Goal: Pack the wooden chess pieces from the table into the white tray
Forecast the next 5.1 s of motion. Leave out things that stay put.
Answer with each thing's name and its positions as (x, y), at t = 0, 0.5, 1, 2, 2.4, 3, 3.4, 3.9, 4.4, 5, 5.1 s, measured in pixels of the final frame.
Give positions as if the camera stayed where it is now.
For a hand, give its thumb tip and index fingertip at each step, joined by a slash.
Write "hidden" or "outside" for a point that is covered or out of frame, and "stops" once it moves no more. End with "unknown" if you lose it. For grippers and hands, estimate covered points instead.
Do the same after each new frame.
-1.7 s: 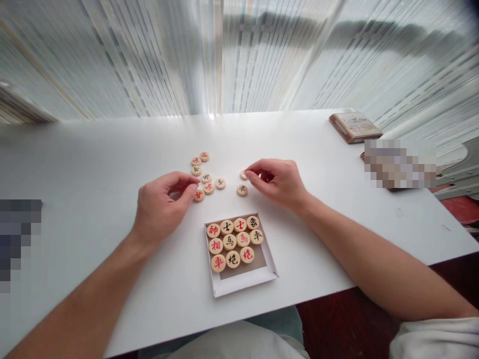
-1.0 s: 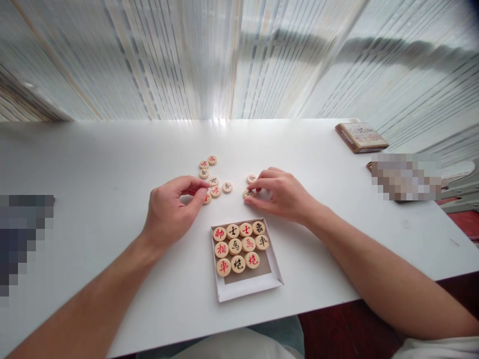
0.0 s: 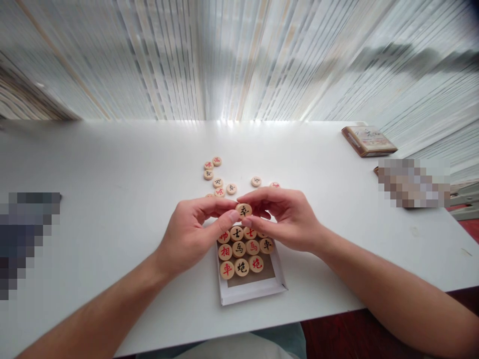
round wooden chess piece with black 卒 character: (244, 210) (242, 212) (242, 215) (244, 212) (243, 211) (242, 208) (247, 214) (247, 216) stops
left hand: (241, 214)/(246, 208) (239, 216)/(244, 216) (242, 213)/(245, 216) (244, 218)/(246, 205) (243, 225)/(254, 213) (242, 219)/(247, 200) (242, 223)/(252, 207) (244, 225)/(255, 209) (243, 225)/(253, 208) (244, 225)/(260, 211) (245, 225)/(261, 212)
right hand: (241, 222)/(235, 207) (238, 226)/(240, 213) (242, 226)/(240, 211) (241, 229)/(235, 204) (241, 226)/(243, 215) (246, 216)/(236, 195) (241, 229)/(239, 211) (245, 214)/(243, 214) (244, 229)/(243, 213) (241, 234)/(249, 218) (240, 229)/(249, 219)

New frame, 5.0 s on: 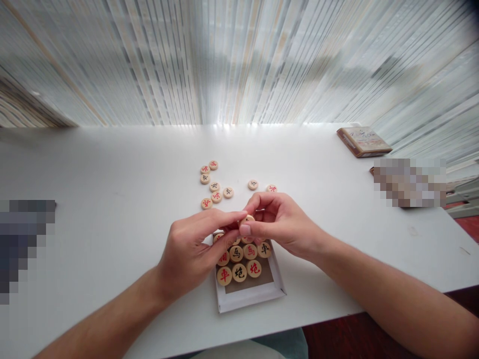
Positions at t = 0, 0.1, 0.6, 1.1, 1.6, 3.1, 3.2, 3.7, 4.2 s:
round wooden chess piece with black 卒 character: (248, 221) (247, 221) (241, 216) (239, 211) (239, 212) stops
left hand: (241, 231)/(256, 217) (242, 230)/(257, 217) (238, 226)/(245, 206) (232, 219)/(237, 209) (234, 219)/(235, 209) (240, 224)/(240, 200) (240, 224)/(240, 199) (239, 219)/(250, 202) (235, 214)/(245, 205)
right hand: (237, 240)/(245, 223) (236, 234)/(246, 224) (242, 226)/(235, 214) (235, 229)/(239, 215) (237, 229)/(236, 206) (239, 224)/(234, 206) (238, 226)/(234, 207) (240, 220)/(236, 209) (238, 219)/(240, 214)

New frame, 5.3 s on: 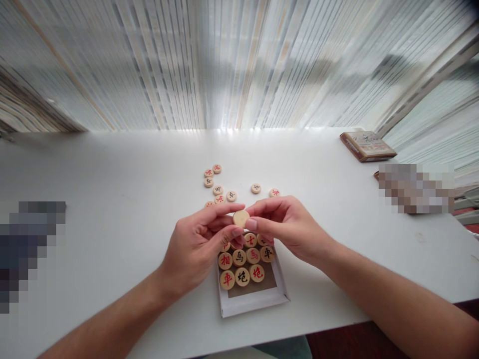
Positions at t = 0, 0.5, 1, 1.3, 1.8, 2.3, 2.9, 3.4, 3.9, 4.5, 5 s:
round wooden chess piece with black 卒 character: (241, 218) (250, 235) (246, 229) (247, 232) (249, 234) (252, 236) (249, 234) (249, 234) (250, 236) (251, 238) (242, 218)
left hand: (245, 228)/(247, 210) (247, 242)/(256, 227) (249, 241)/(255, 219) (250, 241)/(257, 222) (250, 242)/(258, 226) (250, 245)/(259, 229) (249, 240)/(259, 227) (248, 245)/(256, 225) (249, 245)/(260, 228) (248, 245)/(259, 229) (243, 226)/(246, 207)
right hand: (242, 235)/(240, 223) (238, 256)/(250, 239) (244, 236)/(250, 233) (241, 247)/(252, 235) (241, 256)/(253, 237) (237, 255)/(254, 239) (238, 249)/(252, 239) (243, 240)/(254, 239) (242, 249)/(254, 241) (239, 257)/(254, 241) (243, 228)/(240, 225)

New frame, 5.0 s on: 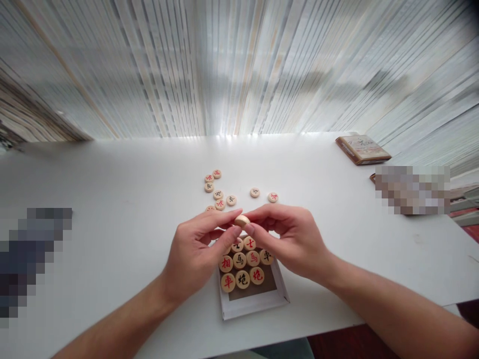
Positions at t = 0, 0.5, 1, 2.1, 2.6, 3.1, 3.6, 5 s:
round wooden chess piece with black 卒 character: (242, 221) (240, 225) (249, 251) (271, 277) stops
left hand: (243, 229)/(245, 211) (239, 228)/(237, 201) (250, 243)/(259, 216) (234, 225)/(244, 223) (216, 215)/(228, 216) (211, 213)/(222, 213) (192, 189)/(197, 188) (198, 192)/(202, 189)
right hand: (242, 231)/(239, 228) (242, 235)/(233, 221) (250, 262)/(244, 253) (278, 285)/(275, 282) (276, 278)/(275, 281) (280, 278)/(275, 280) (250, 191)/(248, 192) (229, 203)/(224, 199)

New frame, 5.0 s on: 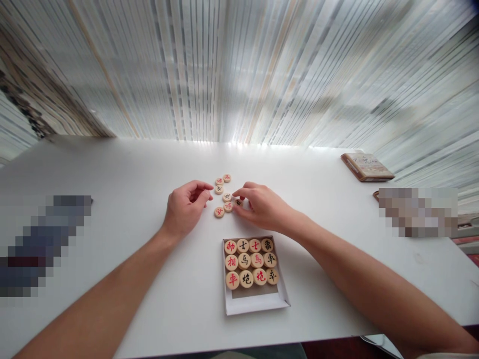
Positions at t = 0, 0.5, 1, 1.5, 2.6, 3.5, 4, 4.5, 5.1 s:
round wooden chess piece with black 卒 character: (238, 201) (236, 203) (235, 205) (243, 217) (257, 227) (257, 225) (259, 232) (260, 228) (261, 228)
left hand: (209, 192)/(213, 190) (211, 193)/(215, 192) (211, 195)/(216, 193) (243, 216)/(250, 225) (255, 238)/(265, 234) (258, 242)/(261, 225) (260, 248)/(268, 236) (254, 242)/(263, 234) (255, 243)/(260, 230)
right hand: (237, 206)/(232, 201) (224, 198)/(230, 204) (241, 209)/(237, 209) (245, 227)/(245, 217) (255, 233)/(255, 233) (257, 239)/(252, 223) (257, 258)/(251, 235) (259, 239)/(258, 231) (258, 255)/(257, 228)

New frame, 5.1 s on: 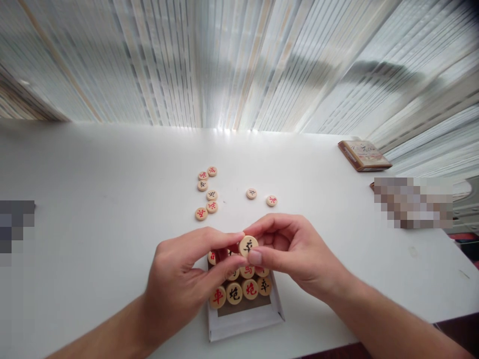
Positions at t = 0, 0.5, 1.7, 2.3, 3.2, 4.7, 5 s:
round wooden chess piece with black 卒 character: (249, 246) (252, 254) (253, 258) (255, 259) (248, 240) (244, 249) (251, 256)
left hand: (243, 256)/(248, 242) (248, 264)/(260, 250) (251, 269)/(259, 256) (246, 266)/(259, 252) (240, 251)/(245, 237) (250, 253)/(274, 243) (256, 253)/(275, 245)
right hand: (245, 280)/(245, 238) (245, 265)/(251, 251) (248, 280)/(251, 254) (253, 293)/(252, 251) (245, 253)/(245, 233) (240, 258)/(237, 244) (234, 274)/(252, 260)

